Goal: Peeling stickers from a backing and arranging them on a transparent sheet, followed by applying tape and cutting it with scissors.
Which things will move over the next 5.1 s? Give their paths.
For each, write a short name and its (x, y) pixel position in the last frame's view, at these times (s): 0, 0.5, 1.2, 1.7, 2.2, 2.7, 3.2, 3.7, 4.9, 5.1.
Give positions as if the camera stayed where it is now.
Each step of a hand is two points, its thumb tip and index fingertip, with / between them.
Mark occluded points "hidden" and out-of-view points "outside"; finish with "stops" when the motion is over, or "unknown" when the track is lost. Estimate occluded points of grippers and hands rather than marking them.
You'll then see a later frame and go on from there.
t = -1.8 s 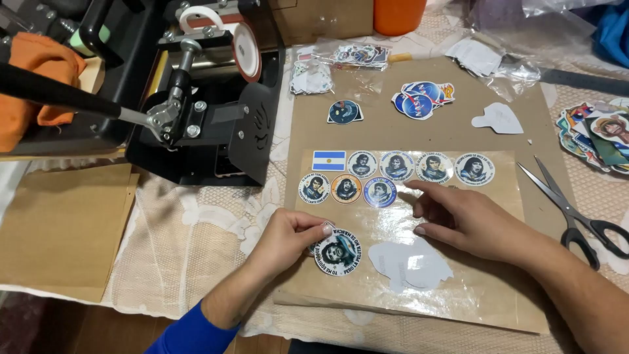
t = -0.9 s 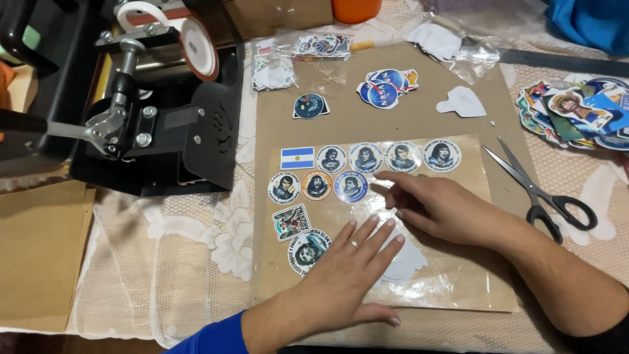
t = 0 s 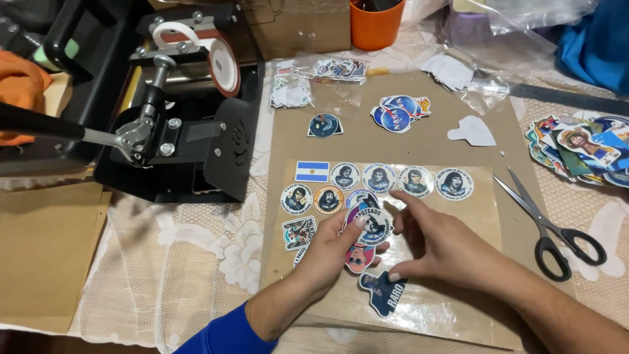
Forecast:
small stack of white-backed stickers: (361, 241) (361, 250) (402, 294) (393, 290) stops
round Bien Papoteado sticker: (374, 226) (387, 234) (436, 228) (404, 284) (391, 277) (393, 281) (389, 281) (388, 257) (399, 213) (400, 213)
left hand: (363, 220)/(375, 216) (366, 226)/(375, 242) (391, 289)/(400, 286) (375, 291)/(378, 288) (350, 292)/(362, 280) (364, 294)/(368, 287) (368, 293)/(371, 282) (377, 261)/(377, 254) (398, 276)/(386, 216) (401, 275)/(386, 217)
right hand: (392, 279)/(390, 192) (392, 245)/(396, 191) (440, 226)/(461, 185) (413, 293)/(414, 270) outside/(427, 285) (413, 335)/(405, 285) (402, 278)/(394, 282) (396, 262)/(384, 257) (406, 204)/(412, 187) (406, 205)/(412, 185)

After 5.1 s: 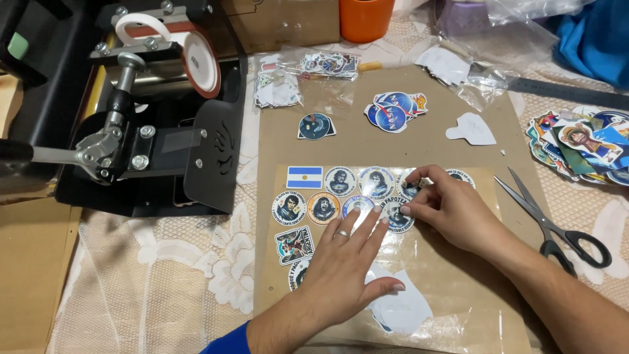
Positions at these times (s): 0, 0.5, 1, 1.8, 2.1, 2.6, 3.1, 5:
left hand: (402, 284)/(384, 221) (405, 284)/(385, 221) (404, 285)/(383, 221) (405, 289)/(384, 221) (406, 288)/(384, 222) (142, 149)/(170, 123) (174, 128)/(198, 105) (366, 217)/(387, 186)
right hand: (404, 207)/(410, 186) (404, 208)/(405, 185) (403, 211)/(404, 201) (402, 228)/(390, 219) (402, 228)/(388, 215) (407, 215)/(395, 201) (407, 212)/(397, 196) (416, 211)/(423, 184)

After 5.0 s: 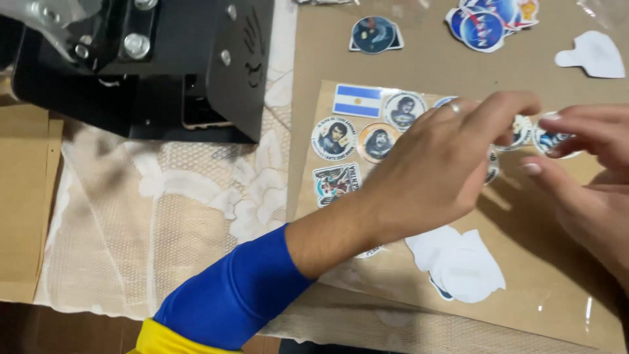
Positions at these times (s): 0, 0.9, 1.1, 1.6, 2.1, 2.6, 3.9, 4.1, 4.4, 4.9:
black smartphone: (204, 106) (204, 106) (204, 106) (209, 116) (213, 125) (211, 136) stops
strip of clear tape: hidden hidden hidden hidden hidden hidden (481, 195) (480, 195) (482, 194) (500, 195)
left hand: (472, 156)/(537, 112) (410, 227)/(392, 221) (233, 169)/(225, 163) (264, 113)/(193, 102) (246, 163)/(160, 112) (180, 89)/(189, 113) (473, 246)/(486, 231) (470, 237)/(481, 225) (470, 241)/(476, 229) (458, 227)/(473, 220)
right hand: (529, 157)/(553, 120) (565, 136)/(575, 132) (554, 143)/(567, 115) (548, 145)/(565, 111) (537, 143)/(554, 106) (536, 140)/(554, 101) (522, 219)/(517, 194) (526, 219)/(514, 196) (528, 217)/(517, 198) (532, 208)/(527, 195)

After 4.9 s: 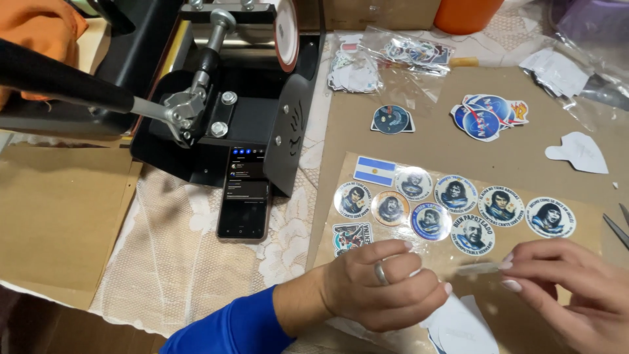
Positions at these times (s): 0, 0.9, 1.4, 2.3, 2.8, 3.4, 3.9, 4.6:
strip of clear tape: (473, 268) (457, 287) (457, 283) (457, 279) (457, 282) (455, 281) (457, 285) (463, 275)
left hand: (430, 294)/(442, 289) (445, 295)/(445, 297) (452, 299)/(440, 293) (441, 294)/(447, 291) (438, 278)/(431, 263) (433, 271)/(429, 241) (431, 279)/(439, 268) (431, 268)/(446, 262)
right hand: (508, 282)/(504, 270) (476, 284)/(458, 292) (472, 287)/(462, 282) (473, 285)/(463, 281) (473, 302)/(474, 281) (486, 293)/(482, 287) (513, 319)/(485, 298) (497, 301)/(495, 285)

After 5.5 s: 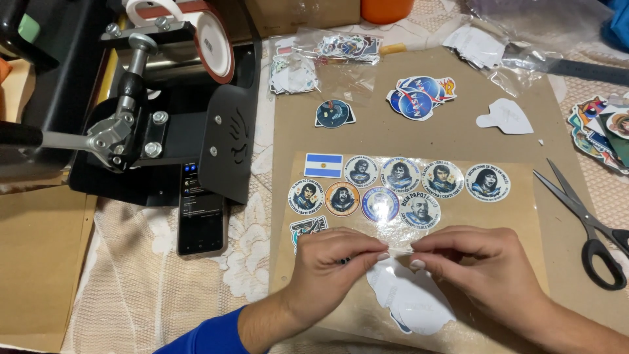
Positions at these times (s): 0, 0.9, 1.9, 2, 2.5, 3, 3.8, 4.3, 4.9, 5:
black-handled scissors: (588, 220) (588, 220) (591, 233) (599, 229) (501, 329) (437, 346) (449, 330) (448, 350) (575, 261) (567, 245)
strip of clear tape: (399, 252) (401, 251) (365, 252) (372, 253) (381, 264) (416, 289) (413, 291) (410, 288) hidden hidden
left hand: (385, 253)/(386, 247) (395, 266)/(395, 246) (359, 249)/(377, 242) (361, 247)/(378, 237) (371, 262)/(380, 255) (400, 286)/(406, 277) (405, 291)/(418, 278) (407, 290)/(385, 226) (386, 316)/(409, 290) (385, 334)/(419, 313)
right hand: (415, 263)/(413, 251) (416, 263)/(408, 248) (605, 260)/(604, 214) (611, 262)/(613, 214) outside/(478, 319) outside/(414, 332) (407, 344)/(431, 333) outside (562, 288)/(573, 237) (578, 286)/(577, 240)

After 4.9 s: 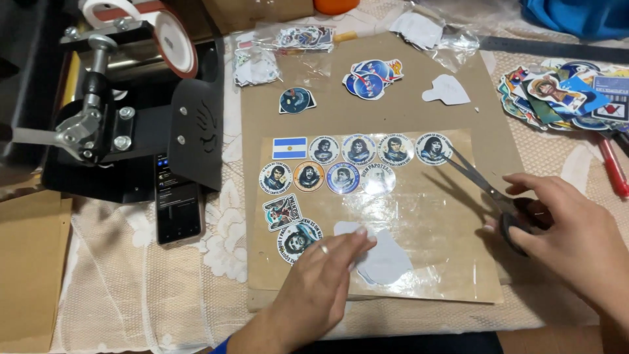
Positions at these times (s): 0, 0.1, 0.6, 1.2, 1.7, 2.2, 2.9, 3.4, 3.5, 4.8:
black-handled scissors: (501, 201) (498, 190) (497, 184) stops
round green portrait sticker: hidden hidden hidden (402, 238) (385, 246) (381, 261) (376, 250) (380, 250) (380, 250) (429, 164)
left hand: (348, 265)/(361, 234) (349, 282)/(373, 256) (364, 279)/(348, 233) (332, 264)/(304, 201) (356, 281)/(358, 261) (360, 286)/(364, 268) (359, 327)/(374, 251) (357, 314)/(367, 253) (354, 311)/(360, 256) (353, 220)/(317, 168)
right hand: (499, 229)/(505, 184) (514, 227)/(511, 188) (380, 310)/(383, 269) (416, 244)/(408, 234) (423, 264)/(401, 262) (412, 266)/(399, 268) (415, 262)/(401, 252) (407, 264)/(398, 255) (405, 264)/(398, 256) (440, 161)/(437, 146)

